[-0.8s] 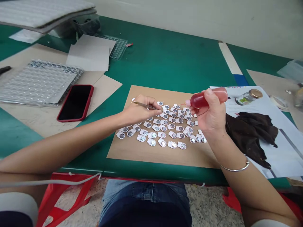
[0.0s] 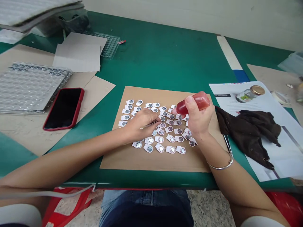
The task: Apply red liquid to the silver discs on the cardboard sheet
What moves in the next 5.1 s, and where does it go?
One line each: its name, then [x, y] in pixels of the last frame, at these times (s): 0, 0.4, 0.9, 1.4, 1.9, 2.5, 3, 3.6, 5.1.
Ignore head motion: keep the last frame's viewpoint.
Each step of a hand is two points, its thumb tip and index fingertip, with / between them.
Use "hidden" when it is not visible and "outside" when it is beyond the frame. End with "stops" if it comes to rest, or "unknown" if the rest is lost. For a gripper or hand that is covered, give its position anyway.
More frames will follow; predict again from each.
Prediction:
squeeze bottle of red liquid: [192, 103] [191, 103] [178, 108] [177, 109] [177, 108] [178, 108] [179, 108] [192, 100] [177, 122]
metal tweezers with yellow end: [150, 124] [150, 126] [153, 142] [153, 143] [153, 144] [153, 143] [153, 143] [156, 105] [155, 99]
left hand: [160, 122]/[161, 123] [159, 122]/[160, 126] [159, 127]/[157, 132] [159, 127]/[156, 133] [160, 127]/[156, 132] [159, 127]/[157, 132] [158, 127]/[157, 132] [161, 116]/[161, 117] [160, 112]/[160, 112]
right hand: [186, 97]/[189, 102] [185, 98]/[186, 102] [168, 107]/[172, 106] [167, 107]/[171, 107] [167, 107]/[172, 106] [168, 107]/[174, 106] [167, 109]/[174, 107] [177, 101]/[185, 95] [168, 125]/[173, 116]

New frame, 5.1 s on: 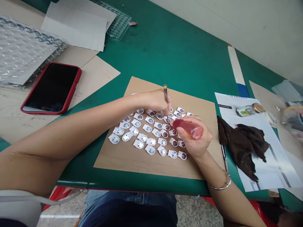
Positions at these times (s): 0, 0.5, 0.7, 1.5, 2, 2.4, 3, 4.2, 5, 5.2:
squeeze bottle of red liquid: [188, 128] [188, 128] [189, 128] [192, 125] [194, 122] [194, 122] [195, 123] [195, 123] [225, 90] [214, 93]
metal tweezers with yellow end: [166, 98] [166, 98] [166, 97] [165, 98] [165, 97] [165, 97] [165, 97] [165, 97] [164, 105] [161, 111]
right hand: [177, 129]/[184, 120] [177, 129]/[185, 120] [177, 128]/[185, 120] [183, 123]/[186, 119] [188, 119]/[188, 116] [188, 119]/[188, 116] [187, 120]/[189, 118] [187, 120]/[190, 118] [229, 80]/[214, 87] [218, 82]/[207, 89]

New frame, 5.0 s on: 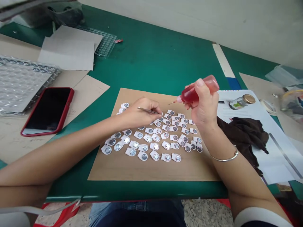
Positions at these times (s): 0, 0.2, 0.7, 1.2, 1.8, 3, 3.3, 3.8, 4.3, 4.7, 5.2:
squeeze bottle of red liquid: [199, 90] [192, 94] [197, 92] [196, 92] [191, 94] [173, 106] [173, 106] [174, 105] [175, 104] [175, 105] [175, 107]
metal tweezers with yellow end: [150, 111] [149, 117] [148, 116] [150, 120] [151, 123] [155, 145] [154, 145] [154, 144] [154, 144] [153, 141] [150, 136]
left hand: [160, 116]/[160, 117] [158, 120]/[159, 121] [158, 119]/[158, 120] [158, 121]/[158, 122] [158, 121]/[157, 126] [158, 127]/[156, 133] [158, 127]/[156, 133] [159, 127]/[156, 134] [158, 126]/[156, 133] [158, 126]/[155, 133] [155, 126]/[154, 131]
right hand: [199, 81]/[191, 89] [191, 83]/[186, 90] [198, 83]/[194, 92] [198, 82]/[193, 93] [190, 84]/[187, 93] [163, 105]/[168, 104] [164, 104]/[168, 104] [165, 103]/[169, 103] [166, 102]/[170, 101] [165, 105]/[171, 103] [164, 107]/[170, 105]

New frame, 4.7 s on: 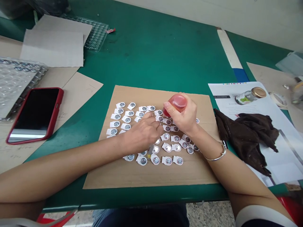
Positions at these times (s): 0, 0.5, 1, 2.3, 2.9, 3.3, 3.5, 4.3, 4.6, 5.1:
squeeze bottle of red liquid: [175, 105] [175, 107] [175, 107] [175, 108] [175, 108] [175, 109] [175, 109] [198, 94] [203, 78] [195, 85]
metal tweezers with yellow end: [152, 145] [149, 140] [149, 139] [145, 126] [145, 124] [144, 121] [144, 120] [143, 116] [146, 113] [146, 116]
left hand: [157, 128]/[154, 135] [154, 128]/[153, 134] [155, 128]/[153, 133] [157, 123]/[157, 127] [156, 123]/[156, 127] [153, 122]/[156, 124] [152, 122]/[156, 124] [155, 120]/[157, 120] [157, 114]/[157, 115] [156, 116]/[156, 117]
right hand: [164, 105]/[170, 102] [163, 107]/[170, 104] [163, 108]/[170, 104] [162, 109]/[169, 106] [164, 108]/[170, 106] [163, 109]/[169, 106] [163, 109]/[169, 106] [199, 82]/[195, 92] [208, 61]/[200, 79] [196, 78]/[182, 78]

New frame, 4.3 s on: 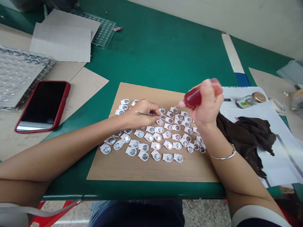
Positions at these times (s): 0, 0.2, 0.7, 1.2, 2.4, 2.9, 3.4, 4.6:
squeeze bottle of red liquid: [202, 94] [209, 79] [200, 85] hidden hidden [188, 92] [177, 97] [175, 98]
metal tweezers with yellow end: [147, 113] [150, 111] [150, 113] [152, 117] [151, 117] [154, 125] [154, 135] [154, 137]
left hand: [159, 118]/[161, 118] [161, 112]/[160, 113] [160, 113]/[160, 115] [158, 114]/[159, 118] [160, 115]/[160, 118] [157, 119]/[157, 123] [158, 123]/[157, 127] [157, 124]/[157, 127]
right hand: [205, 82]/[199, 92] [215, 62]/[205, 80] [202, 79]/[188, 78] unknown

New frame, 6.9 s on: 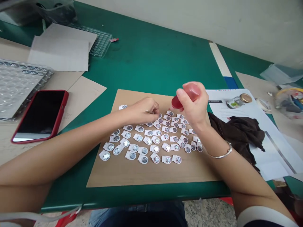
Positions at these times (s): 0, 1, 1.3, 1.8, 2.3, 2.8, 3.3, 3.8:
squeeze bottle of red liquid: [186, 95] [180, 111] [179, 111] [178, 114] [178, 114] stops
metal tweezers with yellow end: [152, 112] [149, 112] [149, 111] [149, 112] [149, 111] [149, 111] [148, 109] [148, 108]
right hand: [176, 93]/[182, 89] [171, 109]/[176, 108] [171, 109]/[176, 108] [168, 113]/[175, 109] stops

